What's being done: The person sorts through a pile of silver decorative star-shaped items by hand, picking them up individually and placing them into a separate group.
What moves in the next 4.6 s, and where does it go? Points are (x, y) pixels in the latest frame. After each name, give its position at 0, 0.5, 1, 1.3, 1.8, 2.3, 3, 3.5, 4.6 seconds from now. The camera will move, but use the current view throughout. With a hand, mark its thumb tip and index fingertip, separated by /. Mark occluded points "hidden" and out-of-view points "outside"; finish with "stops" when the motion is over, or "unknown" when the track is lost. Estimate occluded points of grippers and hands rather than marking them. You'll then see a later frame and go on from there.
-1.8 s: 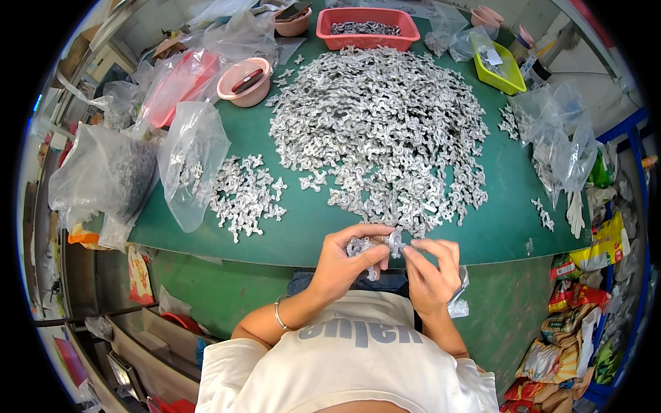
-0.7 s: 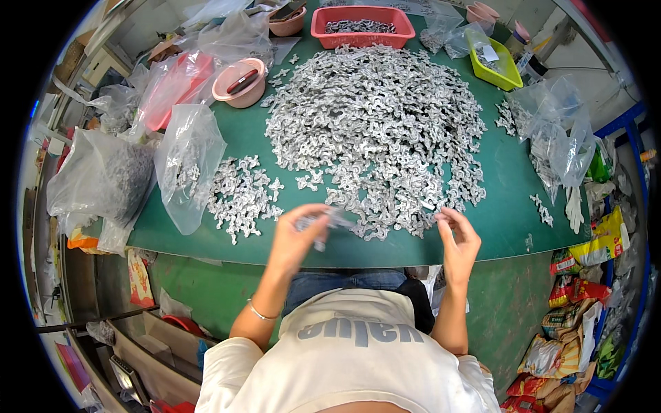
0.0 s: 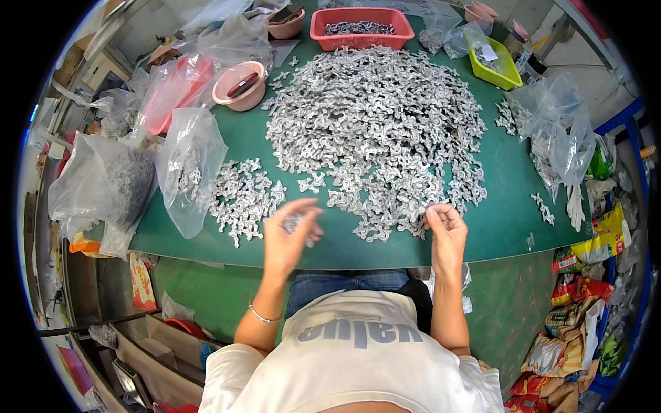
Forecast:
handful of small silver parts: (294, 223) (360, 246) (356, 245) (354, 247) (272, 221) (262, 220) (367, 239) (366, 249) (368, 255)
silver star-shaped piece: (427, 218) (404, 235) (400, 246) (402, 248) (299, 213) (282, 189) stops
silver star-shaped piece: hidden hidden hidden hidden hidden (441, 201) (399, 234) (407, 251) (404, 251)
left hand: (316, 216)/(316, 203) (389, 244)/(389, 233) (381, 244)/(389, 233) (381, 247)/(388, 237) (289, 215)/(291, 207) (275, 210)/(273, 201) (392, 241)/(399, 222) (392, 261)/(402, 228) (389, 238)/(397, 242)
right hand: (427, 211)/(428, 211) (422, 233)/(422, 227) (415, 261)/(414, 256) (414, 265)/(415, 261) (449, 212)/(451, 203) (445, 197)/(449, 194) (407, 251)/(418, 239) (427, 246)/(432, 225) (419, 262)/(419, 259)

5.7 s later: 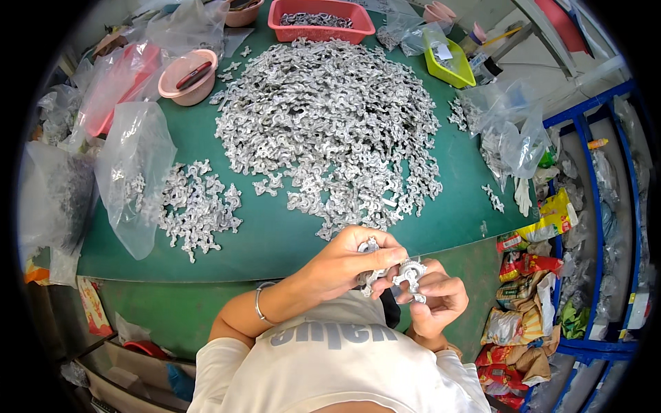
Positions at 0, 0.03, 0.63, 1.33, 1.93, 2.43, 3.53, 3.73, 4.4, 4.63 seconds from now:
handful of small silver parts: (368, 258) (364, 258) (324, 264) (315, 264) (257, 234) (182, 221) (307, 231) (315, 241) (342, 228) (356, 222)
silver star-shaped piece: (410, 276) (407, 276) (369, 291) (356, 296) (294, 242) hidden hidden hidden hidden hidden
silver star-shaped piece: hidden hidden hidden hidden hidden (395, 205) (532, 160) hidden hidden hidden
left hand: (400, 251)/(403, 265) (397, 251)/(400, 266) (354, 265)/(361, 279) (344, 267)/(347, 284) (278, 229)/(284, 235) (194, 207)/(190, 204) (326, 227)/(324, 224) (330, 228)/(331, 224) (364, 225)/(366, 216) (381, 220)/(379, 205)
right hand: (406, 303)/(421, 288) (403, 304)/(418, 289) (363, 319)/(380, 306) (346, 325)/(366, 313) (386, 250)/(389, 241) (396, 205)/(397, 201) (525, 153)/(531, 154) (426, 176)/(428, 165) (402, 206)/(402, 202) (404, 222)/(402, 217)

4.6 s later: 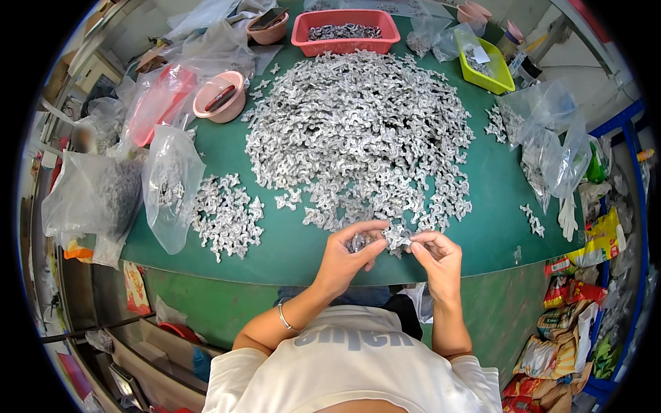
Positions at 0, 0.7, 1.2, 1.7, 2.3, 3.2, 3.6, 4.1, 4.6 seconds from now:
handful of small silver parts: (358, 243) (352, 253) (340, 254) (329, 253) (221, 229) (338, 261) (330, 270) (338, 276) (342, 280)
silver star-shaped piece: (397, 237) (390, 255) (373, 248) (360, 251) (218, 216) hidden hidden hidden hidden
silver star-shaped piece: hidden hidden hidden hidden (398, 213) (375, 246) (373, 257) (383, 269) (383, 271)
left hand: (383, 243)/(385, 227) (374, 249)/(387, 242) (360, 248)/(367, 243) (347, 247)/(350, 246) (226, 220)/(219, 212) (358, 255)/(364, 245) (355, 267)/(356, 255) (362, 274)/(366, 282) (365, 278)/(373, 283)
right hand: (411, 245)/(411, 240) (403, 278)/(403, 270) (388, 265)/(388, 259) (368, 262)/(370, 252) (398, 219)/(401, 205) (382, 253)/(388, 239) (383, 265)/(386, 254) (395, 255)/(392, 258) (396, 252)/(390, 255)

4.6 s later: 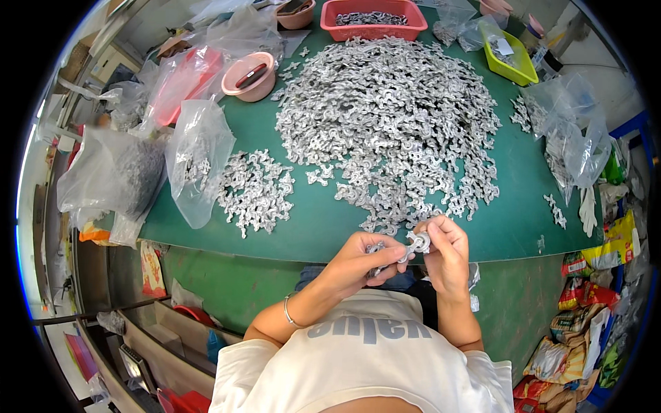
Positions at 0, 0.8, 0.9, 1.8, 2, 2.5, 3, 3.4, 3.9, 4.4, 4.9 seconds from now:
handful of small silver parts: (376, 252) (378, 259) (381, 260) (400, 268) (399, 263) (400, 265) (398, 265) (394, 269) (379, 246) (383, 253) (386, 258)
silver star-shaped piece: (417, 244) (422, 252) (426, 253) (447, 264) (447, 263) (443, 266) (440, 271) (444, 284) (431, 237) (434, 261) (434, 270)
left hand: (400, 250)/(406, 257) (406, 261)/(409, 268) (410, 265)/(412, 270) (431, 287)/(432, 273) (431, 284)/(438, 246) (437, 282)/(439, 254) (433, 286)/(431, 259) (427, 291)/(432, 272) (414, 245)/(411, 236) (416, 258)/(425, 241) (417, 263)/(430, 251)
right hand: (430, 226)/(424, 228) (436, 230)/(429, 240) (440, 230)/(430, 240) (463, 235)/(448, 253) (464, 245)/(451, 252) (465, 255)/(452, 257) (463, 258)/(452, 265) (460, 254)/(441, 264) (415, 273)/(457, 233) (426, 271)/(447, 259) (420, 282)/(446, 272)

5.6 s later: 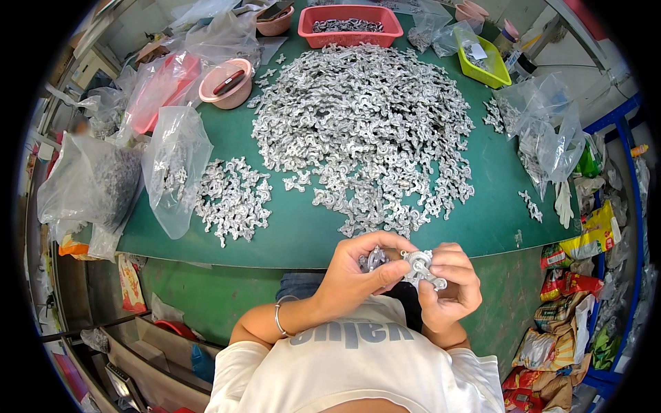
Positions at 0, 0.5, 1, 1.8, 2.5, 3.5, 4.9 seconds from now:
handful of small silver parts: (373, 259) (371, 259) (370, 256) (367, 253) (370, 253) (337, 253) (350, 247)
left hand: (406, 265)/(412, 250) (403, 261)/(411, 249) (399, 254)/(410, 246) (395, 250)/(409, 241) (395, 248)/(408, 243) (346, 229)/(351, 223) (377, 244)/(387, 234)
right hand: (410, 278)/(434, 267) (401, 287)/(429, 270) (404, 288)/(431, 270) (417, 273)/(429, 262) (397, 287)/(424, 268) (410, 198)/(415, 192) (403, 264)/(416, 253)

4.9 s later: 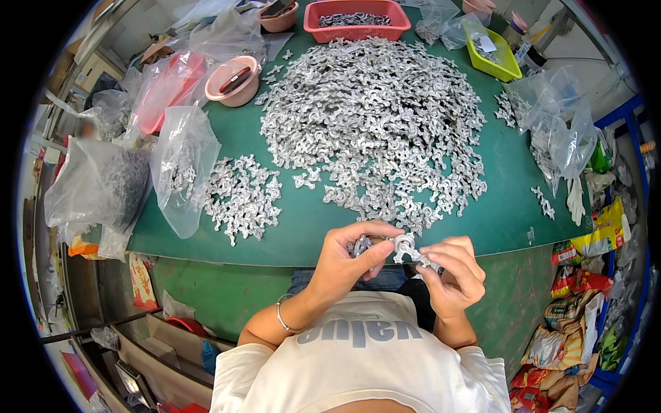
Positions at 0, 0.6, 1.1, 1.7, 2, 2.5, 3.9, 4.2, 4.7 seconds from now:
handful of small silver parts: (360, 247) (269, 217) (285, 223) (277, 238) (243, 242) (229, 246) (316, 223) (328, 224) (329, 224)
silver star-shaped piece: (408, 250) (282, 211) hidden hidden hidden hidden hidden hidden hidden
small heap of silver star-shaped pieces: (242, 196) (242, 196) (242, 196) (242, 196) (242, 196) (230, 200) (229, 189) stops
left hand: (388, 244)/(399, 233) (280, 212)/(282, 203) (291, 214)/(293, 202) (281, 231)/(278, 218) (246, 233)/(241, 222) (232, 237)/(224, 228) (320, 203)/(324, 198) (335, 200)/(335, 199) (342, 204)/(342, 194)
right hand: (414, 264)/(428, 253) (458, 207)/(461, 202) (448, 198)/(453, 194) (332, 200)/(334, 195) (291, 215)/(296, 205) (250, 207)/(267, 175) (423, 212)/(416, 202) (367, 194)/(373, 184) (383, 193)/(386, 185)

